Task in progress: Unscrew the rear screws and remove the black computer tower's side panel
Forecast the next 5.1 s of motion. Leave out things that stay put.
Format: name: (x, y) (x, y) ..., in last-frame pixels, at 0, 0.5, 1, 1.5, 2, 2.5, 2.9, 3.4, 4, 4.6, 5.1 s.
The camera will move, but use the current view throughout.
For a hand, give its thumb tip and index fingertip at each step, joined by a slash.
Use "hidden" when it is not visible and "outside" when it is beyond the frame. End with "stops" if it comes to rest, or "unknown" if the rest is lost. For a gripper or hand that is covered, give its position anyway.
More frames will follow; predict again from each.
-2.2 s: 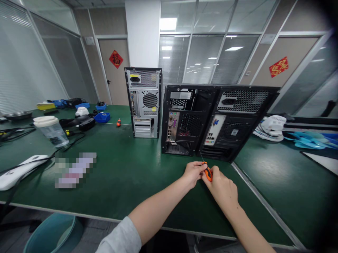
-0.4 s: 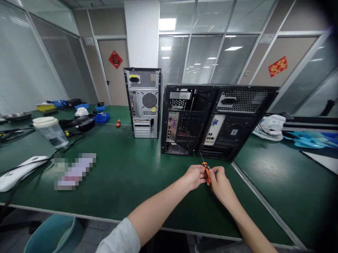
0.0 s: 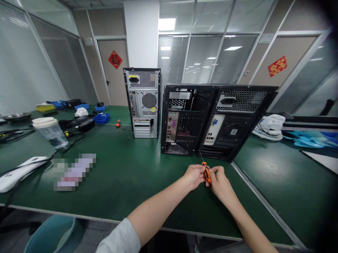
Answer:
left hand: (206, 168)/(209, 168) (207, 166)/(209, 168) (208, 165)/(207, 168) (210, 163)/(207, 169) (212, 163)/(206, 169) (209, 164)/(207, 167) (206, 166)/(206, 166) (205, 167)/(206, 166) (205, 165)/(207, 166) stops
right hand: (209, 169)/(210, 172) (204, 172)/(210, 173) (204, 174)/(209, 174) (204, 174)/(210, 176) (205, 172)/(211, 177) (206, 173)/(211, 177) (205, 171)/(208, 178) (205, 168)/(208, 180) (205, 168)/(207, 177) (204, 172)/(204, 173) (205, 170)/(204, 174)

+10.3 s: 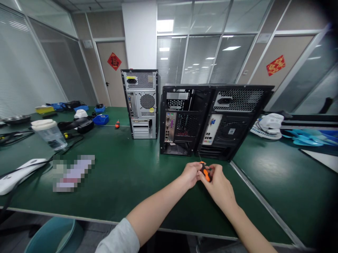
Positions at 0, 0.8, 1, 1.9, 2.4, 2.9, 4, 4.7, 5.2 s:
right hand: (201, 172)/(208, 170) (202, 175)/(205, 174) (203, 175)/(205, 174) (203, 173)/(207, 178) (204, 172)/(206, 172) (205, 170)/(206, 172) (206, 168)/(210, 170) (207, 173)/(207, 173) (206, 170)/(208, 172)

